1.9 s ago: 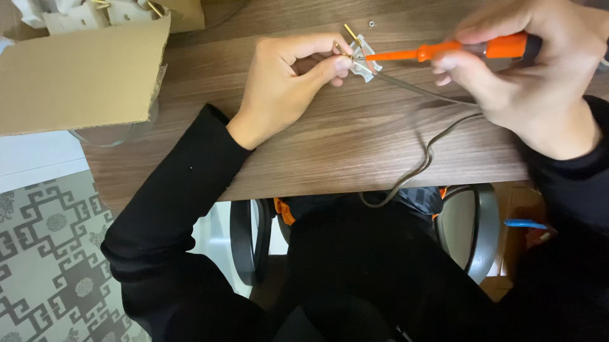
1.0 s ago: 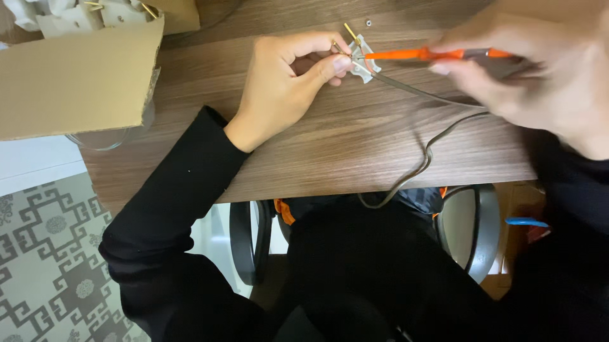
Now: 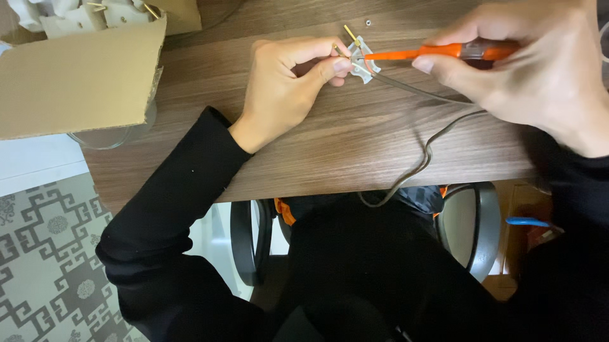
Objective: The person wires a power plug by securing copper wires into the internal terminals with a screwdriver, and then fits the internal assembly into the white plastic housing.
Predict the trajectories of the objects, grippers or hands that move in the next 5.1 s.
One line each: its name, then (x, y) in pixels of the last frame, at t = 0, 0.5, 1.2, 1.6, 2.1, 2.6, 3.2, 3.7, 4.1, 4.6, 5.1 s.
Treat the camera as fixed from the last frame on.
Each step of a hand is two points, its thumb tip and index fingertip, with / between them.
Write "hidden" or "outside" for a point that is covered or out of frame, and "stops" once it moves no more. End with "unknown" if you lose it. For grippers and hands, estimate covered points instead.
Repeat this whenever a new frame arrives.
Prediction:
orange screwdriver: (445, 51) (442, 50) (438, 58) (436, 65) (433, 61) (425, 50) (452, 20) (451, 8) (412, 26) (439, 24) (460, 27)
white plastic plug housing half: (363, 61) (361, 59) (360, 57) (359, 58) (357, 56) (359, 56) (359, 63) (357, 72) (368, 63) (374, 43) (374, 43)
left hand: (348, 56)/(353, 70) (344, 52)/(352, 57) (344, 56)/(346, 56) (344, 55)/(346, 57) (343, 52)/(345, 62) (343, 51)/(358, 62) (343, 66)/(337, 51) (353, 50)/(354, 53) (355, 51)/(358, 45) (347, 48)/(354, 52) (346, 56)/(344, 40)
right hand: (415, 58)/(435, 52) (421, 57)/(435, 46) (415, 63)/(431, 49) (411, 69)/(416, 51) (403, 67)/(423, 46) (414, 46)/(420, 56) (434, 27)/(450, 10) (438, 12)/(465, 15) (409, 41)/(401, 14) (430, 31)/(437, 20) (447, 30)/(455, 25)

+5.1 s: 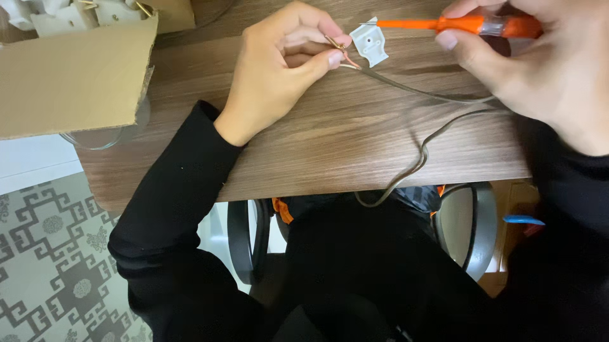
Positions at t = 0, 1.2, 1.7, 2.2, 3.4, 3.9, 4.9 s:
orange screwdriver: (457, 25) (436, 50) (426, 66) (437, 39) (421, 46) (441, 39) (523, 1)
left hand: (341, 54)/(339, 38) (340, 54)/(340, 35) (337, 53)/(335, 39) (343, 47)/(341, 37) (344, 54)/(341, 44) (342, 45)/(336, 31) (352, 43)/(355, 3)
right hand: (443, 27)/(452, 23) (416, 50)/(416, 45) (405, 71)/(419, 53) (416, 42)/(439, 38) (426, 28)/(434, 43) (418, 43)/(437, 31) outside

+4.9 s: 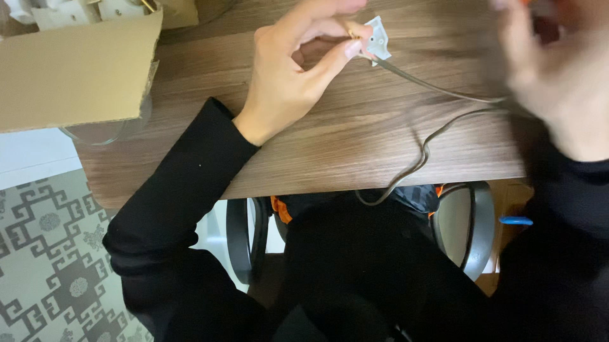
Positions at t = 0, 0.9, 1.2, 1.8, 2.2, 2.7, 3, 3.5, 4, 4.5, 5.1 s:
orange screwdriver: (525, 3) (466, 69) stops
white plastic plug housing half: (376, 40) (376, 40) (376, 40) (371, 38) (379, 68) (357, 84) (361, 88) (353, 81) (359, 69) stops
brown power cord with brass pins: (424, 145) (423, 168) (420, 160) (421, 152) (421, 151) (421, 155) (421, 160) (419, 158) (418, 158) (421, 155) (418, 168)
left hand: (358, 43)/(361, 2) (373, 35)/(368, 17) (386, 43)/(370, 34) (351, 42)/(354, 37) (373, 86)/(373, 44) (365, 99)/(359, 37) (358, 99)/(354, 92) (329, 107)/(327, 110) (334, 117)/(336, 94) (347, 104)/(340, 103) (347, 95)/(340, 98)
right hand: outside (374, 68)/(389, 43) (392, 59)/(405, 46) (392, 61)/(395, 55) (392, 69)/(399, 50) (384, 96)/(396, 71) (372, 112)/(375, 88) (364, 85)/(370, 77) (400, 108)/(405, 75) (425, 116)/(430, 112) (367, 107)/(369, 99)

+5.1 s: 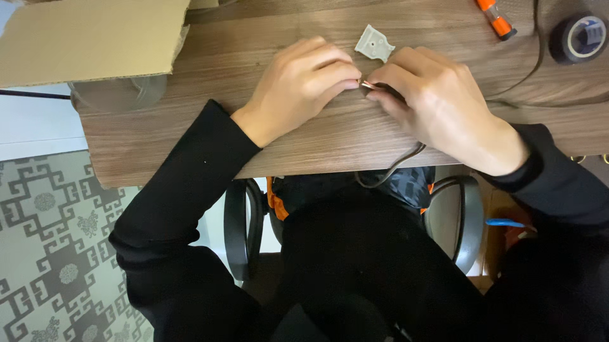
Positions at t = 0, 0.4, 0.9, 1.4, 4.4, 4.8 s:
white plastic plug housing half: (374, 44) (374, 44) (374, 44) (374, 44) (362, 33) (364, 32)
brown power cord with brass pins: (422, 145) (424, 140) (423, 138) (425, 133) stops
left hand: (358, 75)/(352, 77) (350, 77)/(364, 74) (371, 77)/(361, 77) (377, 32)/(371, 36) (353, 42)/(350, 33) (344, 25)/(338, 34)
right hand: (374, 90)/(377, 82) (379, 102)/(381, 94) (380, 81)/(389, 73) (381, 33)/(384, 37) (377, 30)/(369, 19) (381, 22)/(371, 21)

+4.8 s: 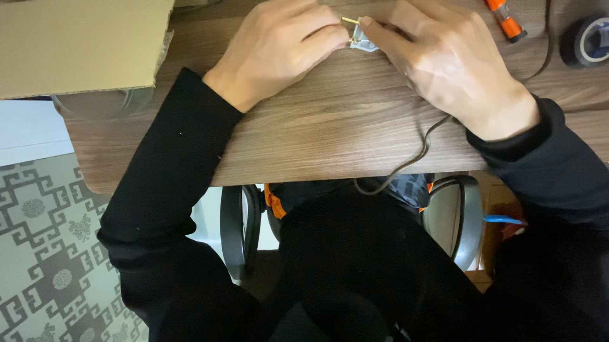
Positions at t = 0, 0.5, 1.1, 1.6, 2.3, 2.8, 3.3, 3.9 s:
left hand: (343, 28)/(337, 38) (353, 32)/(343, 35) (353, 29)/(328, 41) (353, 31)/(338, 39) (348, 29)/(345, 31) (344, 29)/(333, 43) (346, 37)/(332, 53) (356, 42)/(339, 52)
right hand: (383, 25)/(372, 23) (383, 28)/(372, 23) (379, 22)/(370, 22) (373, 33)/(369, 22) (367, 42)/(364, 38) (370, 56)/(382, 29) (377, 40)/(375, 31) (389, 35)/(371, 43)

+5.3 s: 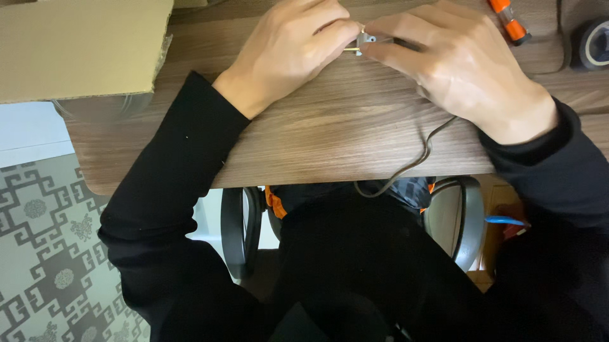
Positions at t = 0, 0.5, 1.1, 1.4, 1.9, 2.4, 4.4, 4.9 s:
left hand: (351, 25)/(345, 32) (353, 26)/(340, 33) (344, 24)/(349, 29) (357, 52)/(345, 44) (349, 32)/(334, 48) (344, 35)/(349, 46) (343, 34)/(347, 47) (339, 35)/(342, 50)
right hand: (403, 39)/(371, 45) (393, 34)/(369, 35) (409, 39)/(365, 25) (399, 37)/(366, 29) (408, 36)/(368, 28) (416, 45)/(368, 29) unknown

